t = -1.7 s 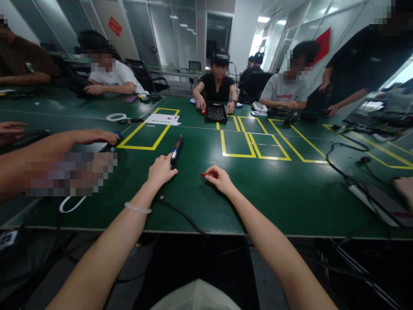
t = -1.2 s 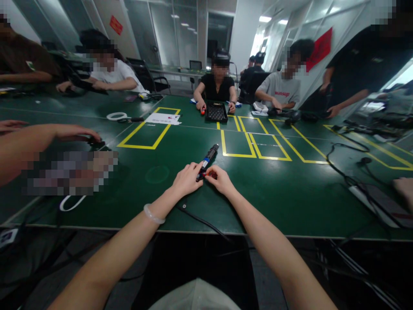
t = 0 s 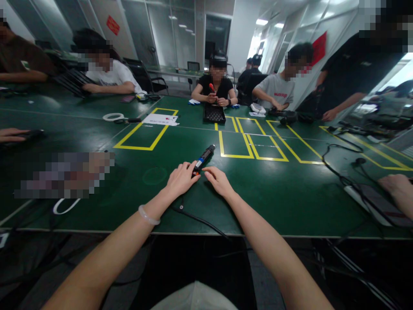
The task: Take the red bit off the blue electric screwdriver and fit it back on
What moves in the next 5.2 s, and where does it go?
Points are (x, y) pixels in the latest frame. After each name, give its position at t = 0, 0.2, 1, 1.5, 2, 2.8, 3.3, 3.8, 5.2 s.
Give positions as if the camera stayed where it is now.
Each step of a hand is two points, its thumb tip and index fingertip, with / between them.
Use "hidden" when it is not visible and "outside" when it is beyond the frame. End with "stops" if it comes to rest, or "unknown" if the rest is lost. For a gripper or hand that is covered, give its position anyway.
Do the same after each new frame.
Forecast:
blue and black corded electric screwdriver: (202, 161) (188, 157) (157, 150) (158, 151) (158, 151) (158, 151) (163, 151) (200, 161) (168, 153)
left hand: (199, 175)/(197, 162) (186, 170)/(183, 158) (158, 161)/(152, 159) (195, 168)/(197, 168) (201, 172)/(203, 165) (175, 160)/(173, 152) (167, 166)/(160, 159) (198, 178)/(195, 165) (166, 166)/(162, 155)

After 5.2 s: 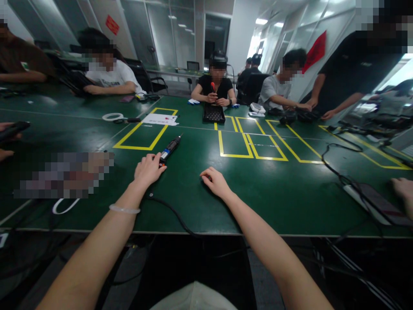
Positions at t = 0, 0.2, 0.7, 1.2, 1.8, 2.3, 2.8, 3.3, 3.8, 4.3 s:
blue and black corded electric screwdriver: (167, 152) (159, 151) (158, 150) (157, 152) (157, 152) (157, 152) (157, 152) (160, 152) (195, 159) (204, 163)
left hand: (166, 166)/(161, 155) (158, 165)/(153, 155) (156, 159)/(152, 159) (203, 172)/(204, 171) (201, 173)/(204, 167) (199, 176)/(204, 167) (176, 164)/(178, 157) (164, 167)/(155, 160) (193, 177)/(191, 166) (199, 182)/(201, 168)

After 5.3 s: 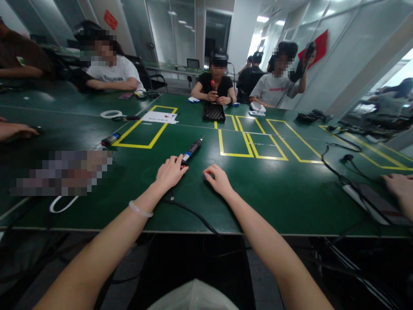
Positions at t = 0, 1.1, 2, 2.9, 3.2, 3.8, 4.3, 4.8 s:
blue and black corded electric screwdriver: (188, 155) (164, 148) (163, 150) (164, 150) (166, 150) (201, 160) (204, 161) (204, 161)
left hand: (187, 167)/(183, 156) (164, 157)/(160, 153) (204, 175)/(205, 161) (168, 162)/(159, 151) (168, 165)/(164, 155) (196, 178)/(196, 164) (199, 179)/(200, 164) (199, 176)/(199, 164)

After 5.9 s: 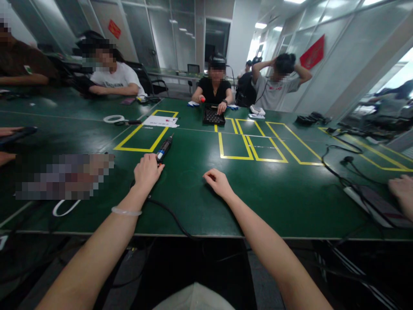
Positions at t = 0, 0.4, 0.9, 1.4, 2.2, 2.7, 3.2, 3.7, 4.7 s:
blue and black corded electric screwdriver: (161, 153) (160, 153) (161, 154) (161, 154) (166, 155) (200, 163) (201, 163) (202, 163) (174, 157)
left hand: (163, 165)/(156, 158) (160, 162)/(156, 162) (204, 176)/(206, 168) (201, 176)/(205, 168) (169, 170)/(164, 159) (198, 182)/(197, 167) (198, 181)/(197, 167) (199, 182)/(199, 167) (174, 168)/(169, 158)

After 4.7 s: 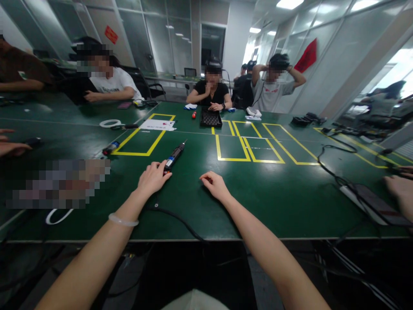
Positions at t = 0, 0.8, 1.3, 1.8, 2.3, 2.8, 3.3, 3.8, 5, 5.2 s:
blue and black corded electric screwdriver: (172, 160) (159, 157) (158, 158) (158, 158) (158, 158) (161, 158) (190, 163) (200, 166) (167, 159) (161, 159)
left hand: (171, 172)/(167, 162) (157, 170)/(152, 169) (196, 172)/(200, 171) (201, 176)/(203, 170) (182, 168)/(182, 160) (162, 173)/(156, 164) (189, 180)/(186, 167) (197, 185)/(198, 170) (166, 172)/(162, 161) (161, 171)/(155, 161)

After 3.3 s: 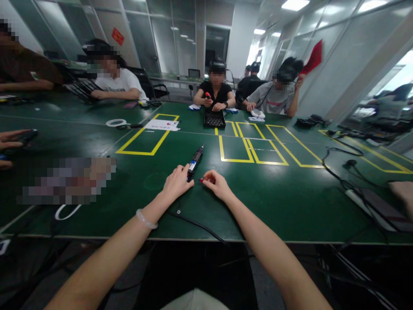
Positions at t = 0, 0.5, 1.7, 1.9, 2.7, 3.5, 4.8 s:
blue and black corded electric screwdriver: (194, 163) (205, 166) (171, 159) (166, 158) (165, 159) (165, 159) (207, 167)
left hand: (193, 180)/(190, 167) (201, 185)/(202, 170) (170, 172)/(166, 160) (165, 170)/(160, 160) (207, 177)/(210, 170) (204, 179)/(206, 168) (201, 187)/(203, 170)

